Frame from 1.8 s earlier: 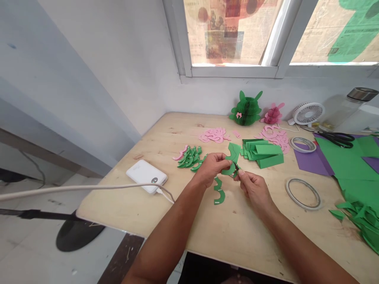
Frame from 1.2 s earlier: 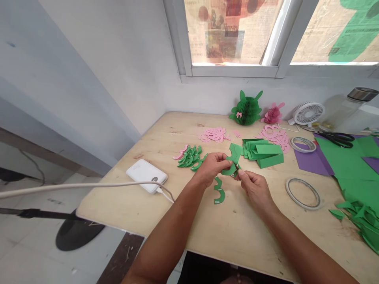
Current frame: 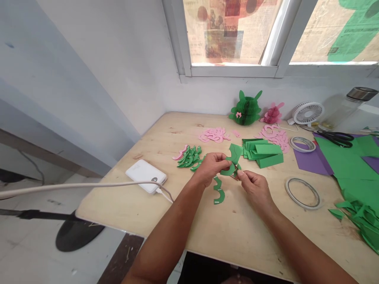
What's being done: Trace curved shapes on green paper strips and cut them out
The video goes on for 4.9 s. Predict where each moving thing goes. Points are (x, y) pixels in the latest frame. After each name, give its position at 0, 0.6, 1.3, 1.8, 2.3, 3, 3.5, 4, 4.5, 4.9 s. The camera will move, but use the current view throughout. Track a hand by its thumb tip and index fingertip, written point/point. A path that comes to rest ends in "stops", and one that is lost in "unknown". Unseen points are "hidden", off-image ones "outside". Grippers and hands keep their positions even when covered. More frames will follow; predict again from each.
green paper strip with curved cuts: (235, 159) (234, 159) (232, 157) (244, 165) (238, 166) (237, 167) (240, 170) (244, 161) (242, 169) (237, 166)
small thread snips: (237, 168) (238, 169) (241, 168) (257, 165) (251, 168) (248, 173) (255, 168) (262, 164) (262, 163) (258, 164)
left hand: (234, 164)/(228, 167) (234, 163)/(228, 166) (233, 160)/(226, 164) (245, 171)/(238, 173) (242, 164)/(236, 167) (240, 161)/(233, 165) (245, 166)/(237, 169) (242, 163)/(242, 166) (244, 164)/(239, 165) (237, 159)/(232, 160)
right hand: (237, 171)/(236, 182) (237, 172)/(236, 182) (242, 168)/(237, 178) (247, 166)/(247, 171) (242, 167)/(243, 174) (248, 164)/(241, 174) unknown

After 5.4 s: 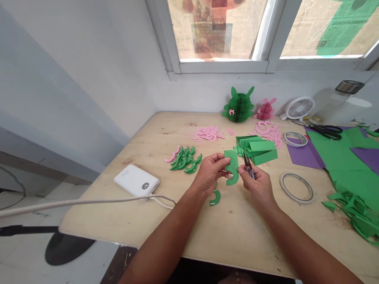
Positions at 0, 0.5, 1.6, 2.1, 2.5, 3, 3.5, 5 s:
green paper strip with curved cuts: (233, 166) (235, 165) (238, 167) (232, 155) (230, 153) (231, 160) (231, 158) (234, 158)
small thread snips: (248, 166) (251, 165) (254, 162) (252, 170) (247, 180) (249, 182) (248, 184) (243, 176)
left hand: (235, 160)/(228, 163) (237, 165)/(231, 168) (240, 171)/(239, 174) (232, 158)/(229, 162) (232, 158)/(229, 160) (230, 163)/(229, 167) (230, 161)/(229, 166) (235, 163)/(233, 166)
right hand: (237, 168)/(239, 172) (241, 165)/(241, 171) (244, 165)/(243, 167) (253, 162)/(247, 175) (245, 164)/(238, 179) (247, 169)/(235, 179) (246, 170)/(234, 179) (241, 167)/(237, 177)

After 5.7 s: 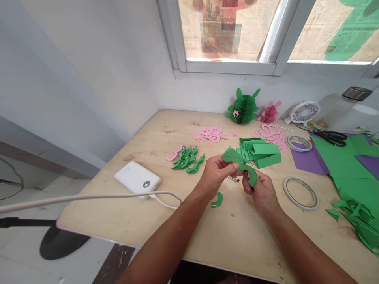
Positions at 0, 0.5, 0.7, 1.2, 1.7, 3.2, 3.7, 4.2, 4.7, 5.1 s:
right hand: (246, 170)/(242, 180) (246, 170)/(246, 183) (249, 169)/(241, 180) (249, 169)/(239, 179) (248, 169)/(242, 179) (245, 170)/(247, 186) (245, 171)/(247, 186) (245, 171)/(239, 180) (244, 170)/(245, 184) (244, 170)/(241, 182)

